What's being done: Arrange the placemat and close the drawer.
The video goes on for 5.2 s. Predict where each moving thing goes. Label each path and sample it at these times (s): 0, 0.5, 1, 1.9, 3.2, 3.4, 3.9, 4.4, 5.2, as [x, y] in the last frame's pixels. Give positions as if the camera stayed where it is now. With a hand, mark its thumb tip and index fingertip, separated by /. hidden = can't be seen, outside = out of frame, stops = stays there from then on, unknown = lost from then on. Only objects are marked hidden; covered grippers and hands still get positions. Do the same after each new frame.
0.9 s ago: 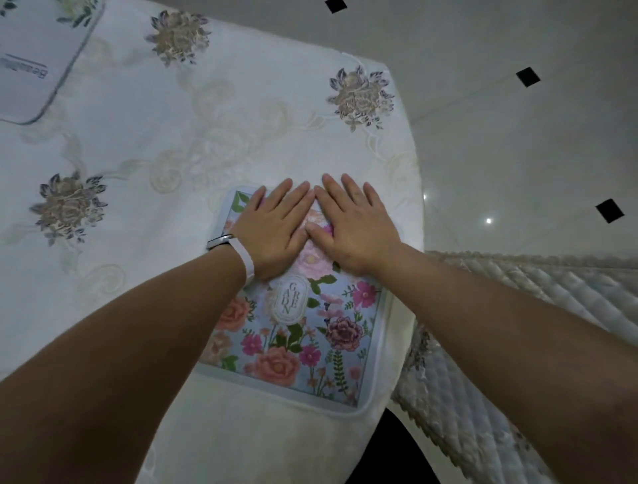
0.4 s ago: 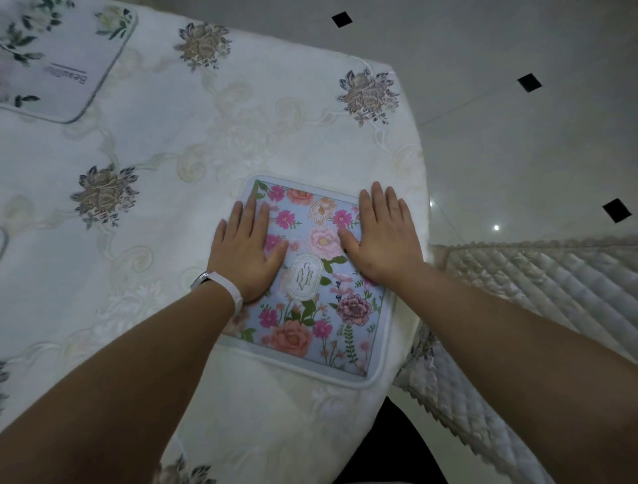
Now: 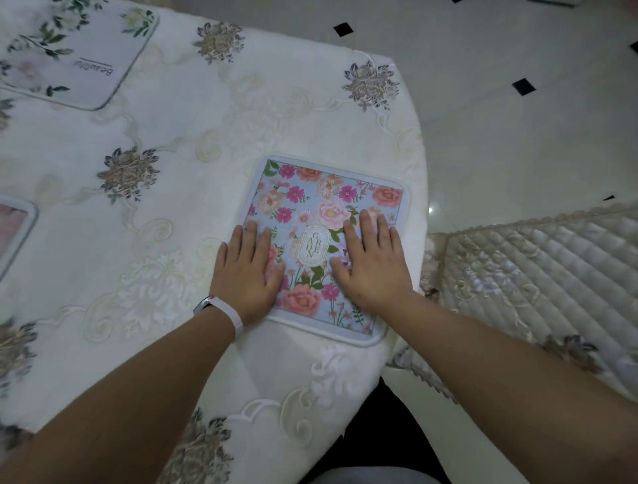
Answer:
left hand: [278, 263]/[264, 227] [291, 316]/[287, 281] [243, 349]/[229, 301] [291, 379]/[295, 326] outside outside outside outside outside
right hand: [334, 255]/[349, 219] [304, 325]/[308, 286] [353, 347]/[358, 301] [418, 376]/[425, 330] outside outside outside outside outside

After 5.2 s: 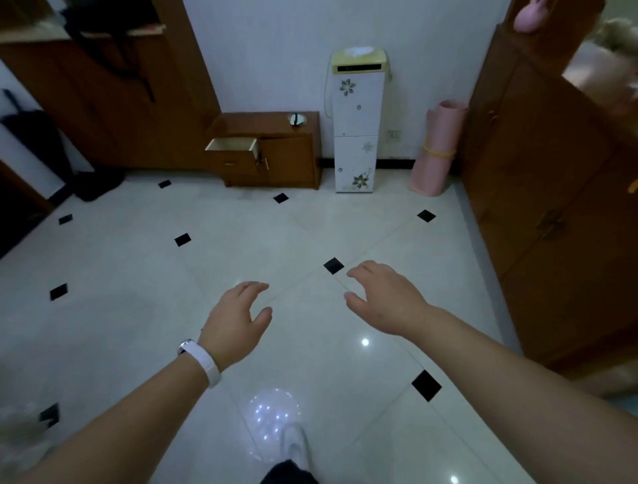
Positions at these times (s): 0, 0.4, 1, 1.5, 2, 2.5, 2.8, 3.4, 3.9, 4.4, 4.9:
left hand: [268, 307]/[264, 287] [234, 236]/[233, 226] [196, 177]/[195, 171] [178, 131]/[174, 128] [174, 116]/[173, 120] [160, 98]/[162, 102] [167, 96]/[171, 101] [185, 99]/[188, 103] [209, 138]/[209, 136] [219, 151]/[219, 148] [222, 151]/[220, 142]
right hand: [347, 289]/[349, 268] [302, 222]/[307, 214] [244, 164]/[249, 158] [219, 121]/[220, 119] [211, 109]/[213, 109] [189, 93]/[195, 93] [189, 88]/[199, 94] [211, 99]/[215, 101] [228, 136]/[232, 135] [233, 151]/[238, 150] [234, 150]/[239, 143]

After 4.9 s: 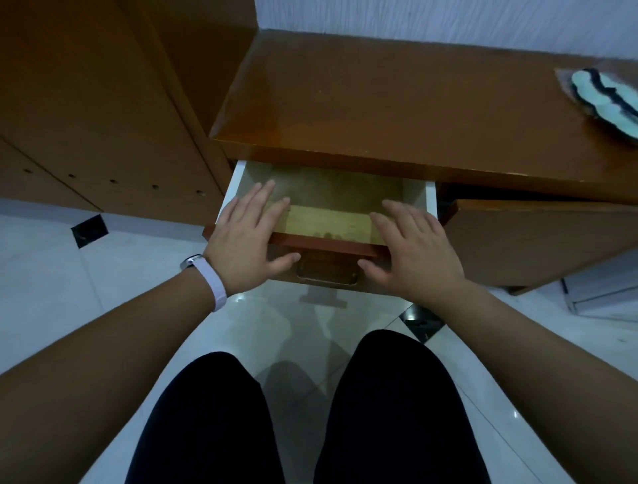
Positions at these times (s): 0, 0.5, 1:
wooden drawer with white sides: [329, 226] [335, 206] [336, 198]
left hand: [297, 251]/[283, 200] [309, 202]/[297, 139] [309, 185]/[303, 128]
right hand: [362, 260]/[374, 214] [377, 215]/[392, 157] [377, 196]/[386, 144]

